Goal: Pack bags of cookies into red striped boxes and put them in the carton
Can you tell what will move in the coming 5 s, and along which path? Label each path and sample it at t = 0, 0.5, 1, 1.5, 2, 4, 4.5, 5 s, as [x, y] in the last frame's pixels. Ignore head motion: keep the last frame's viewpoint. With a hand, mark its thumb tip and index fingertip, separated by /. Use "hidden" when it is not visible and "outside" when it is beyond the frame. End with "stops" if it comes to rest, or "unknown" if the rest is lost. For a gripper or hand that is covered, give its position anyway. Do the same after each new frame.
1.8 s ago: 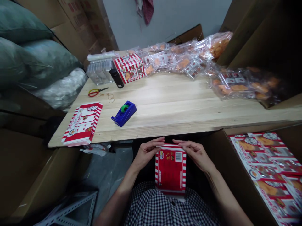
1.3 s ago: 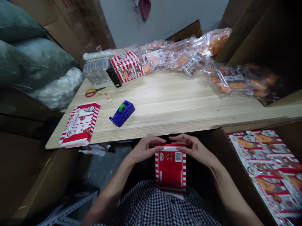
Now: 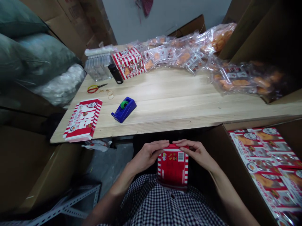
red striped box: [173, 166] [170, 162] [170, 161] [173, 155] [167, 144] hidden [159, 105] [159, 105]
clear bag of cookies: [235, 78] [235, 78] [235, 78] [235, 78] [235, 78] [227, 74] [231, 80] [145, 129]
left hand: [164, 150]/[171, 144] [116, 111]/[116, 112] [113, 112]/[114, 115] [114, 120]/[114, 122] [163, 142]/[149, 122] unknown
right hand: [180, 149]/[175, 145] [175, 148]/[170, 145] [176, 149]/[171, 145] [187, 138]/[184, 132] [172, 147]/[168, 144] [227, 82]/[230, 79] [277, 70]/[253, 87] [179, 114]/[172, 112]

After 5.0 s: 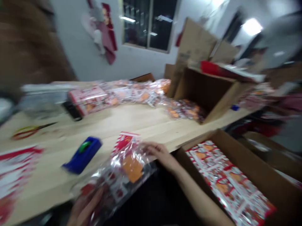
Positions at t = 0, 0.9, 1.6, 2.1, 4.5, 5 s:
red striped box: [126, 143] [123, 161] [130, 163] [130, 161] [152, 166] [161, 174]
clear bag of cookies: [116, 179] [36, 219] [78, 210] [88, 194] [146, 159] [158, 167]
left hand: [107, 190]/[106, 175] outside/[39, 219] [83, 207]/[86, 198] [86, 190]/[88, 181] unknown
right hand: [148, 149]/[142, 147] [138, 164]/[118, 152] [140, 175]/[122, 154] [137, 171]/[124, 155] [143, 177]/[148, 151] [153, 190]/[149, 171]

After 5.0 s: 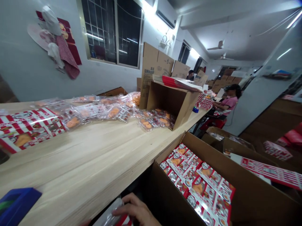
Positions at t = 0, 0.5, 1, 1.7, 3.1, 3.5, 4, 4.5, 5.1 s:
red striped box: [120, 218] outside outside outside outside outside outside outside outside
clear bag of cookies: [109, 215] [118, 217] outside outside outside outside outside outside outside
right hand: outside/[113, 213] [133, 220]/[130, 218] outside/[125, 219] [125, 225]/[128, 206] outside [137, 223]/[132, 225] outside [141, 225]/[136, 210] outside

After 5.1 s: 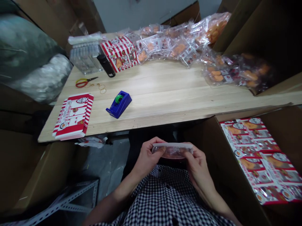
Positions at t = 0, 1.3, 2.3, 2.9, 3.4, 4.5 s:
red striped box: [172, 153] [167, 157] [164, 156] stops
clear bag of cookies: [173, 151] [168, 145] hidden hidden hidden hidden
left hand: [167, 147]/[167, 148] [163, 141]/[168, 134] [156, 139]/[160, 138] [155, 143]/[161, 142] [159, 138]/[165, 137] [156, 149]/[163, 140]
right hand: [182, 150]/[179, 147] [180, 143]/[179, 136] [171, 139]/[168, 140] [172, 145]/[169, 147] [169, 138]/[164, 138] [171, 146]/[164, 142]

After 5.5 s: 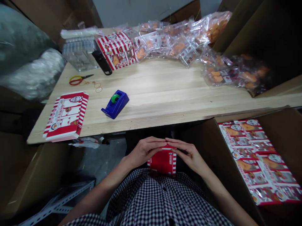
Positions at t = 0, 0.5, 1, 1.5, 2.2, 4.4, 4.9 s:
red striped box: [163, 161] [160, 163] [159, 170] [159, 172] [162, 118] hidden hidden
left hand: [161, 150]/[169, 145] [152, 143]/[151, 129] [108, 106]/[108, 111] [103, 113]/[104, 116] [152, 119]/[150, 107] unknown
right hand: [173, 151]/[167, 144] [167, 149]/[161, 143] [168, 151]/[161, 146] [170, 151]/[164, 145] [170, 119]/[165, 113] unknown

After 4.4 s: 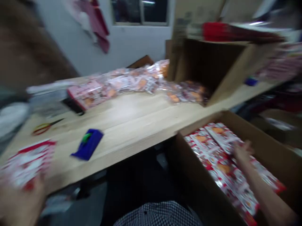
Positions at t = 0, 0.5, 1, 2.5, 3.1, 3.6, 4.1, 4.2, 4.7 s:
red striped box: [26, 164] [17, 179] [85, 168] [141, 158] [126, 166] [134, 178] [135, 184] [135, 184] [133, 172]

